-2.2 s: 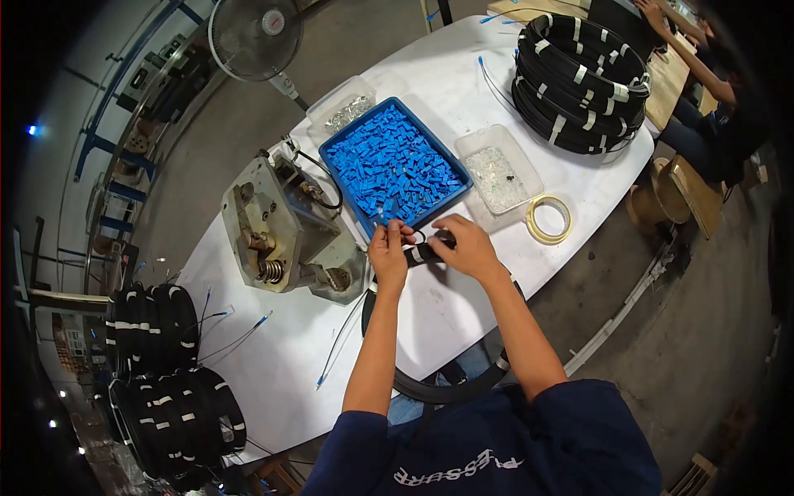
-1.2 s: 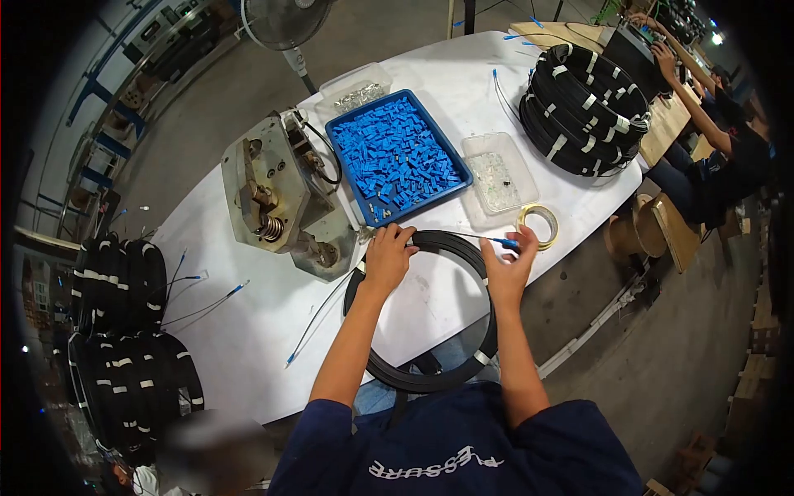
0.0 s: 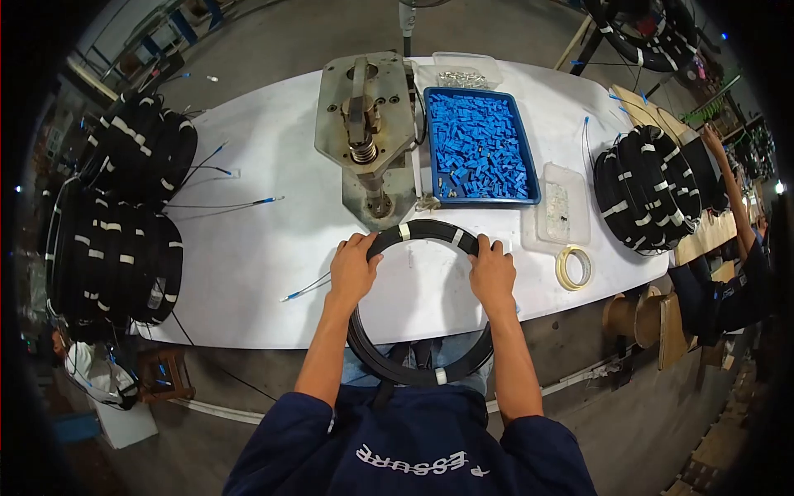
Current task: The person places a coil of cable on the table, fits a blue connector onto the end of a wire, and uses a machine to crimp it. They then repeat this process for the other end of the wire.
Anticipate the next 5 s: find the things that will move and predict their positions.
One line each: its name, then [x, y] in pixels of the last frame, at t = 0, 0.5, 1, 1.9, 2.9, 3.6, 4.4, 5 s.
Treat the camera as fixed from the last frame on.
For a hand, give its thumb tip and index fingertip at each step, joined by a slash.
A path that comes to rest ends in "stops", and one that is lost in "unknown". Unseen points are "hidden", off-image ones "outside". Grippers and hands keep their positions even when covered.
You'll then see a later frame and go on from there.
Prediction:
black cable coil with white tape bands: [422, 304] [408, 299] [396, 297] [391, 314] [369, 312] stops
left hand: [378, 259]/[371, 235] [358, 258]/[350, 237] [356, 241]/[351, 217] [357, 259]/[350, 239] [367, 238]/[367, 226] [368, 228]/[370, 219] [365, 219]/[367, 215] [362, 212]/[363, 206]
right hand: [472, 261]/[482, 243] [469, 260]/[483, 250] [454, 287]/[482, 280] [429, 260]/[448, 247] [411, 265]/[427, 234] [405, 223]/[405, 211] [393, 218]/[394, 214] [393, 211]/[394, 205]

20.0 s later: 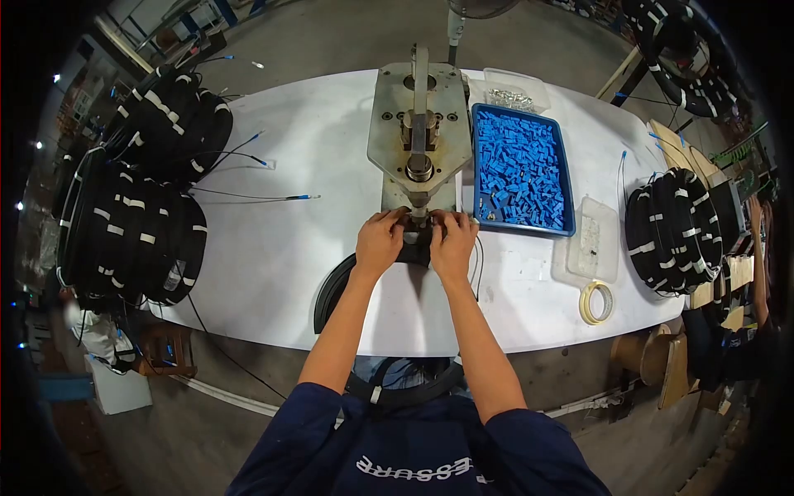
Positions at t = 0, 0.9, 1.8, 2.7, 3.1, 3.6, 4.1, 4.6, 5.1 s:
black cable coil with white tape bands: [395, 325] [395, 326] [404, 326] [416, 321] [420, 314] [419, 315] [416, 319] stops
small blue connector: hidden hidden hidden hidden hidden hidden hidden [512, 209] [515, 229]
left hand: [399, 222]/[405, 211] [397, 222]/[403, 209] [412, 231]/[411, 227] [500, 239]/[503, 250] [495, 226]/[499, 230] [496, 227]/[501, 231] [495, 226]/[500, 228] [488, 226]/[492, 212] [491, 229]/[495, 222]
right hand: [440, 225]/[437, 215] [438, 226]/[436, 215] [448, 231]/[446, 224] [507, 245]/[517, 241] [529, 226]/[530, 219] [518, 198]/[522, 199] [519, 201]/[520, 200] [517, 220]/[516, 210] [513, 235]/[522, 217]

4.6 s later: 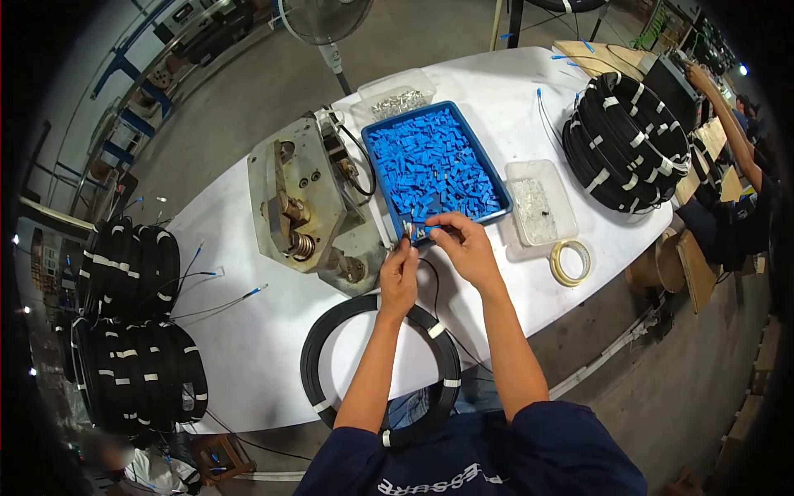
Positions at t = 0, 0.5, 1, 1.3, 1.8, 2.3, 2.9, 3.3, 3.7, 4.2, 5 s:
small blue connector: [423, 224] [433, 245] [426, 250] [421, 252] [434, 248] [442, 248] [427, 247] [424, 253] [425, 253] [415, 250] [412, 244]
left hand: [412, 251]/[411, 233] [414, 253]/[416, 243] [414, 257]/[418, 249] [412, 257]/[417, 251] [415, 256]/[418, 247] [422, 260]/[425, 252] [418, 256]/[420, 252] [422, 260]/[423, 254] [421, 261]/[423, 259] [412, 256]/[413, 254] [409, 252]/[411, 251]
right hand: [433, 234]/[428, 223] [433, 252]/[434, 229] [429, 256]/[431, 233] [422, 261]/[427, 235] [439, 255]/[438, 236] [444, 251]/[445, 222] [424, 258]/[427, 239] [426, 261]/[423, 248] [428, 259]/[426, 248] [417, 253]/[416, 245] [412, 248]/[413, 239]

